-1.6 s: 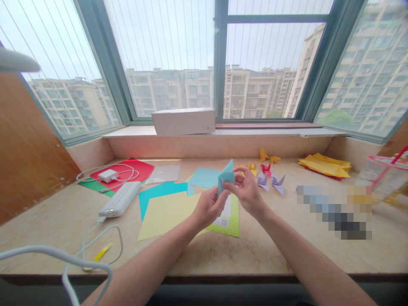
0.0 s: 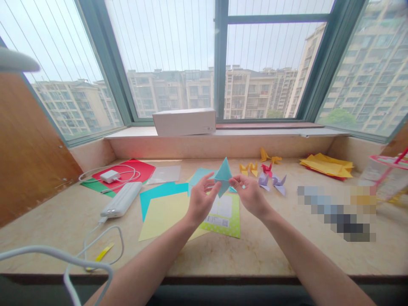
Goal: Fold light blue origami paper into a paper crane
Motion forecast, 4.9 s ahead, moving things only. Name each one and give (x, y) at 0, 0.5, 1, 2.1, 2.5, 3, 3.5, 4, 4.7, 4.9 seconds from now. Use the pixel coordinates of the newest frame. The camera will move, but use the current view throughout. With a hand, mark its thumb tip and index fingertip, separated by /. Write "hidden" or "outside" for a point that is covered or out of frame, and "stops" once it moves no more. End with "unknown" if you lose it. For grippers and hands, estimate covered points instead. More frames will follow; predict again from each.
light blue folded origami paper: (224, 175) (223, 180) (223, 181) (219, 183) (221, 180) (220, 182) (221, 184) stops
left hand: (221, 183)/(216, 174) (221, 182)/(222, 184) (224, 184)/(224, 186) (214, 179)/(216, 179) (214, 176)/(213, 173) (215, 176)/(216, 180) (214, 177)/(217, 179) (215, 177)/(215, 181) (210, 174)/(214, 180) (214, 176)/(214, 182)
right hand: (229, 179)/(228, 185) (230, 179)/(225, 183) (227, 181)/(224, 187) (225, 188)/(224, 194) (229, 186)/(223, 180) (220, 196)/(215, 186) (222, 195)/(216, 178) (223, 196)/(216, 179) (224, 196)/(217, 180) (224, 197)/(216, 183)

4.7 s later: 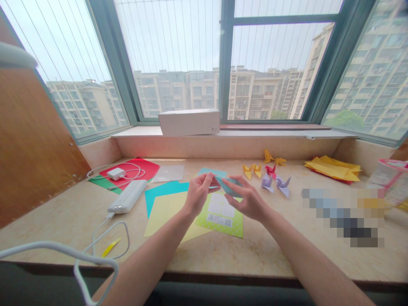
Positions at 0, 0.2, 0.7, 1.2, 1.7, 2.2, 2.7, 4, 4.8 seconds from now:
light blue folded origami paper: (226, 185) (225, 186) (227, 185) (231, 174) (216, 174) (226, 181) (225, 180) (219, 188) (218, 185)
left hand: (214, 173)/(219, 179) (218, 176)/(218, 181) (214, 174)/(215, 179) (212, 172)/(216, 178) (218, 176)/(223, 179) (226, 183)/(230, 186) (228, 188)/(230, 179) (221, 185)/(221, 181) (216, 177)/(213, 176)
right hand: (228, 196)/(221, 180) (228, 197)/(220, 182) (225, 196)/(224, 176) (237, 180)/(235, 172) (224, 196)/(215, 185) (231, 185)/(225, 183) (233, 186)/(229, 173) (227, 194)/(222, 189) (227, 194)/(222, 185)

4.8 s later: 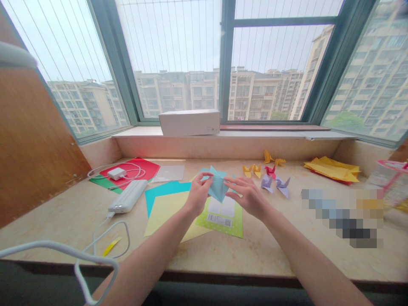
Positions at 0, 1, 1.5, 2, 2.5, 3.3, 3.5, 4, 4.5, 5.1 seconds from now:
light blue folded origami paper: (218, 185) (218, 189) (220, 182) (221, 185) (228, 186) (225, 186) stops
left hand: (216, 177)/(213, 177) (219, 183)/(219, 182) (224, 182)/(223, 175) (226, 186)/(223, 178) (227, 192)/(227, 176) (224, 189)/(227, 178) (222, 189)/(226, 176) (222, 185)/(227, 181) (222, 186)/(224, 178) (222, 187)/(225, 178)
right hand: (227, 194)/(222, 185) (231, 194)/(225, 195) (229, 189)/(229, 190) (228, 194)/(225, 189) (231, 185)/(227, 186) (229, 186)/(227, 175) (232, 186)/(228, 186) (228, 189)/(227, 187) (232, 183)/(233, 182) (231, 186)/(225, 182)

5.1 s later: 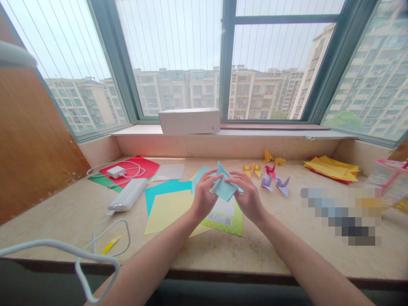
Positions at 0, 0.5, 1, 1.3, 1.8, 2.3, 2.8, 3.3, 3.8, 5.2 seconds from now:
left hand: (222, 186)/(225, 177) (224, 183)/(231, 184) (224, 182)/(224, 184) (222, 180)/(212, 169) (217, 177)/(218, 179) (214, 175)/(215, 175) (215, 174)/(216, 176) (218, 175)/(216, 176) (215, 173)/(214, 176) (217, 175)/(219, 179)
right hand: (232, 185)/(226, 181) (232, 182)/(229, 178) (230, 185)/(230, 181) (231, 185)/(223, 184) (227, 187)/(221, 180) (228, 189)/(221, 184) (231, 189)/(222, 184) (231, 190)/(221, 186) (231, 190)/(222, 186) (235, 193)/(222, 182)

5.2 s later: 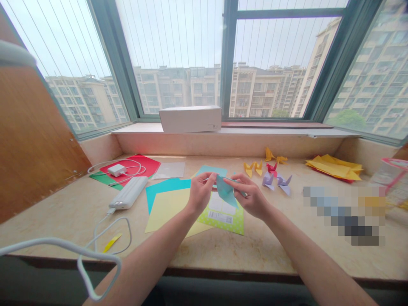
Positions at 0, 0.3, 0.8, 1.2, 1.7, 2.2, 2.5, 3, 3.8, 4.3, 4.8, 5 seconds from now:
light blue folded origami paper: (226, 189) (227, 190) (227, 189) (226, 189) (228, 187) (229, 183) (233, 191) (235, 192) (235, 191) (235, 191) (237, 189) (239, 190)
left hand: (218, 173)/(220, 178) (223, 177)/(220, 178) (223, 176)/(220, 178) (220, 175)/(219, 177) (221, 175)/(220, 173) (219, 174)/(219, 178) (228, 183)/(229, 183) (228, 184)/(228, 186) (228, 185)/(228, 187) (228, 186)/(229, 187) (226, 183)/(228, 182) (229, 187)/(231, 187)
right hand: (236, 191)/(223, 181) (236, 191)/(223, 180) (237, 191)/(224, 181) (237, 192)/(224, 181) (237, 189)/(226, 181) (236, 180)/(234, 170) (236, 186)/(234, 177) (237, 182)/(234, 182) (238, 182)/(234, 183) (238, 183)/(234, 183) (241, 178)/(238, 181) (240, 181)/(237, 183)

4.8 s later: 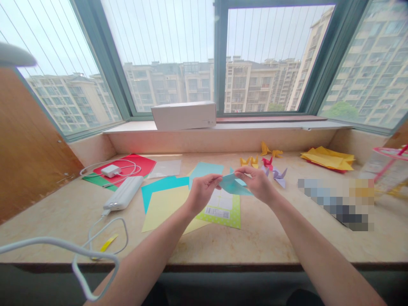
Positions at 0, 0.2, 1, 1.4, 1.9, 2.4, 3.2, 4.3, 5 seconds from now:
light blue folded origami paper: (233, 184) (234, 185) (223, 172) (231, 183) (220, 180) (218, 175) (220, 193) (224, 182) (225, 181)
left hand: (221, 179)/(224, 178) (225, 182)/(226, 183) (222, 174)/(218, 175) (230, 183)/(226, 187) (218, 172)/(215, 184) (214, 169)/(209, 168) (225, 179)/(225, 191) (226, 181)/(222, 185) (230, 185)/(227, 184)
right hand: (236, 174)/(233, 176) (235, 176)/(233, 178) (227, 180)/(220, 170) (228, 179)/(223, 181) (227, 179)/(219, 172) (229, 179)/(225, 173) (229, 188)/(226, 189) (236, 171)/(229, 169) (230, 175)/(231, 181)

